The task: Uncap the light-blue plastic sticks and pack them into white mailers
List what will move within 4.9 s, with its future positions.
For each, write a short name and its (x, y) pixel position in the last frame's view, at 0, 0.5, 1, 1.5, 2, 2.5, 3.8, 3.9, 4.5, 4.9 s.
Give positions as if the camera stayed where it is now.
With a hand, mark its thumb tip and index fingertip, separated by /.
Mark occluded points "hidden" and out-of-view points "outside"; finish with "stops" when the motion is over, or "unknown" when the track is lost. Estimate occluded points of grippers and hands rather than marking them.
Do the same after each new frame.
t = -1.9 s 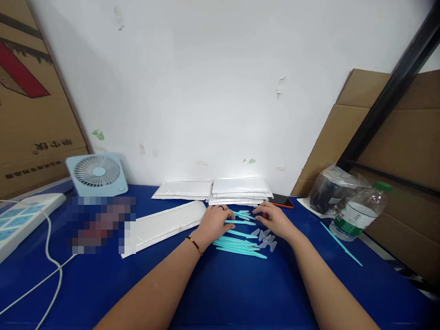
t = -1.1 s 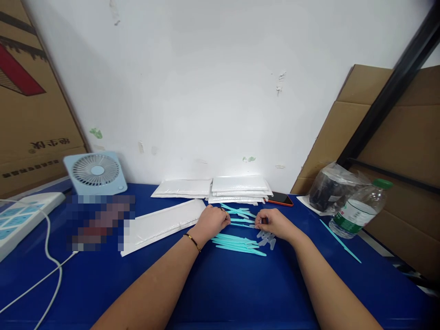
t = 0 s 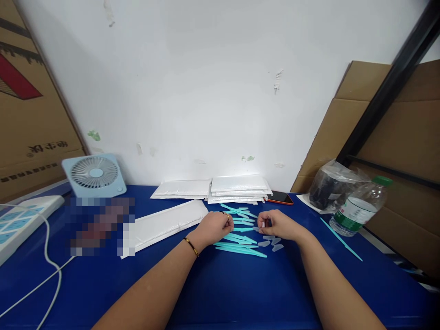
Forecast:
left hand: (231, 227)/(231, 230) (231, 214)/(227, 222) (232, 215)/(230, 223) (234, 235)/(232, 232) (233, 218)/(230, 220) (228, 214)/(227, 215) (231, 227)/(231, 221) (231, 237)/(231, 233) (226, 228)/(227, 233) (231, 225)/(230, 229)
right hand: (260, 231)/(262, 229) (255, 216)/(250, 217) (249, 219)/(244, 220) (265, 228)/(259, 227) (265, 220)/(258, 219) (253, 233)/(252, 231) (261, 227)/(261, 224) (265, 242)/(266, 237) (258, 232)/(258, 233) (251, 229)/(250, 230)

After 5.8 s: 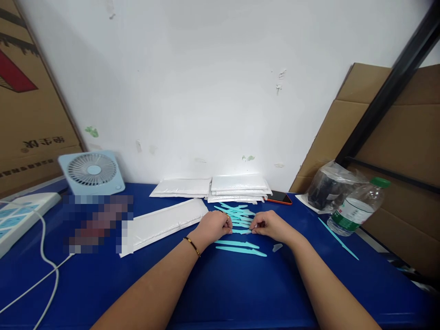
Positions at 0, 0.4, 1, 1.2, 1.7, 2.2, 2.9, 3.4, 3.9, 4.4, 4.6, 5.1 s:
bunch of light-blue plastic sticks: (239, 216) (239, 216) (239, 216) (239, 216) (239, 216) (239, 216) (239, 216) (246, 225) (246, 242) (247, 249) (250, 230) (239, 256)
light-blue plastic stick: (243, 250) (243, 250) (243, 250) (243, 250) (243, 243) (241, 221) hidden hidden hidden hidden hidden hidden
clear plastic cap: (277, 247) (277, 247) (277, 247) (277, 247) (269, 247) (263, 217) hidden hidden hidden hidden hidden hidden
left hand: (231, 232)/(230, 232) (238, 242)/(235, 236) (235, 236)/(232, 234) (236, 231)/(235, 230) (236, 243)/(234, 242) (233, 227)/(232, 228) (237, 231)/(235, 225) (242, 237)/(240, 216) (239, 249)/(240, 234) (237, 247)/(236, 236) (245, 229)/(240, 220) (251, 244)/(244, 244)
right hand: (252, 232)/(250, 231) (267, 225)/(264, 222) (259, 240)/(261, 239) (255, 233)/(257, 232) (274, 250)/(273, 246) (267, 218)/(271, 223) (255, 230)/(261, 231) (251, 240)/(245, 211) (255, 242)/(247, 234) (255, 249)/(247, 238) (257, 233)/(242, 214) (230, 220)/(220, 210)

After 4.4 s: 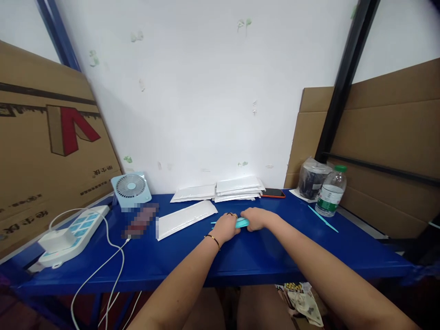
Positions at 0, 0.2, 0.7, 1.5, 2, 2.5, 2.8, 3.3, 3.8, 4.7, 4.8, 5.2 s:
white bubble mailer: (186, 218) (186, 218) (186, 218) (186, 218) (186, 218) (195, 208) (220, 215) (237, 228) (241, 264) (227, 232) (227, 235) (230, 245)
bunch of light-blue plastic sticks: (241, 223) (239, 207) (232, 219) (250, 224) (273, 211) (269, 210) (272, 186) (244, 172) (243, 212) hidden hidden hidden
left hand: (239, 228)/(237, 221) (241, 213)/(238, 208) (246, 221)/(242, 223) (257, 243)/(253, 243) (218, 242)/(210, 211) (196, 210)/(198, 206) (217, 226)/(224, 215) (238, 229)/(241, 215) (242, 223)/(246, 221) (227, 196)/(241, 192) (225, 199)/(238, 193) (223, 216)/(227, 221)
right hand: (251, 227)/(246, 221) (247, 212)/(237, 202) (228, 204)/(221, 199) (248, 218)/(247, 214) (262, 209)/(260, 207) (261, 200)/(260, 212) (268, 174)/(267, 189) (231, 184)/(232, 188) (235, 193)/(236, 208) (253, 229)/(245, 195) (248, 227)/(243, 200) (254, 217)/(247, 218)

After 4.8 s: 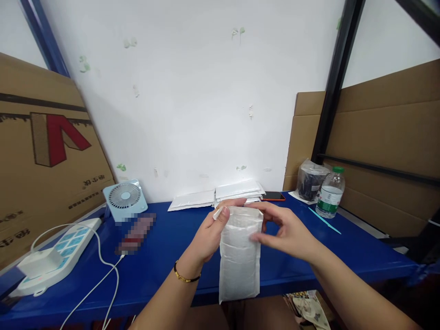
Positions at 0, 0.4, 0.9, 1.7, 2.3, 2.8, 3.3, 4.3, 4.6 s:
white bubble mailer: (241, 256) (244, 265) (236, 222) (197, 195) (208, 189) stops
white bubble mailer: (238, 188) (238, 188) (238, 188) (231, 188) (238, 204) (230, 202) (225, 202) (190, 187) (190, 195)
left hand: (230, 209)/(242, 201) (227, 226)/(232, 231) (215, 204)/(218, 203) (172, 208)/(180, 204) (235, 212)/(247, 213) (216, 189)/(212, 183) (217, 182)/(212, 175) (189, 178)/(185, 167) unknown
right hand: (256, 238)/(248, 208) (260, 225)/(252, 227) (248, 243)/(242, 227) (243, 192)/(234, 187) (258, 195)/(255, 192) (269, 214)/(252, 210) (244, 217)/(238, 220) (245, 211)/(248, 221) (237, 227)/(235, 221)

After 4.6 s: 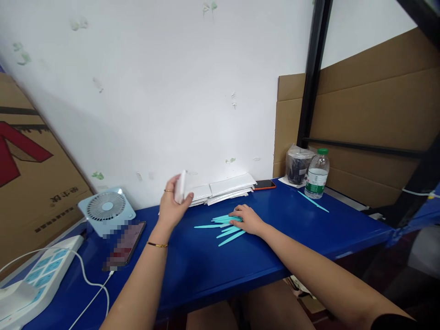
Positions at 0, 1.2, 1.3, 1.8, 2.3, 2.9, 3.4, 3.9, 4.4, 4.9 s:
white bubble mailer: (176, 198) (181, 217) stops
right hand: (232, 221)/(229, 216) (238, 208)/(238, 210) (242, 205)/(242, 208) (244, 216)/(245, 215) (245, 215)/(248, 215) (246, 221)/(249, 219) (245, 219)/(247, 218) (250, 214)/(251, 212) (251, 213)/(253, 211) (250, 208)/(253, 208)

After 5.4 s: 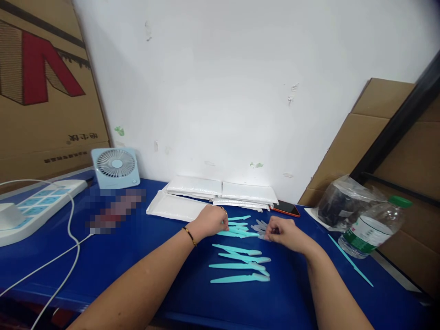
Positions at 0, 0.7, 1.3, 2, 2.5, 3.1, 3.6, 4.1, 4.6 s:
bunch of light-blue plastic sticks: (242, 258) (242, 258) (242, 258) (242, 258) (242, 258) (242, 258) (242, 258) (240, 236) (249, 255)
light-blue plastic stick: (240, 279) (240, 279) (240, 279) (240, 279) (240, 279) (240, 279) (240, 279) (238, 252) hidden
light-blue plastic stick: (237, 266) (237, 266) (237, 266) (237, 266) (240, 264) (237, 241) hidden hidden hidden
left hand: (228, 230)/(226, 228) (232, 243)/(228, 238) (237, 254)/(231, 248) (234, 245)/(230, 241) (238, 269)/(233, 259) (234, 237)/(230, 235) (245, 278)/(237, 265) (247, 251)/(241, 232) (260, 285)/(255, 245)
right hand: (265, 234)/(269, 235) (258, 247)/(261, 245) unknown

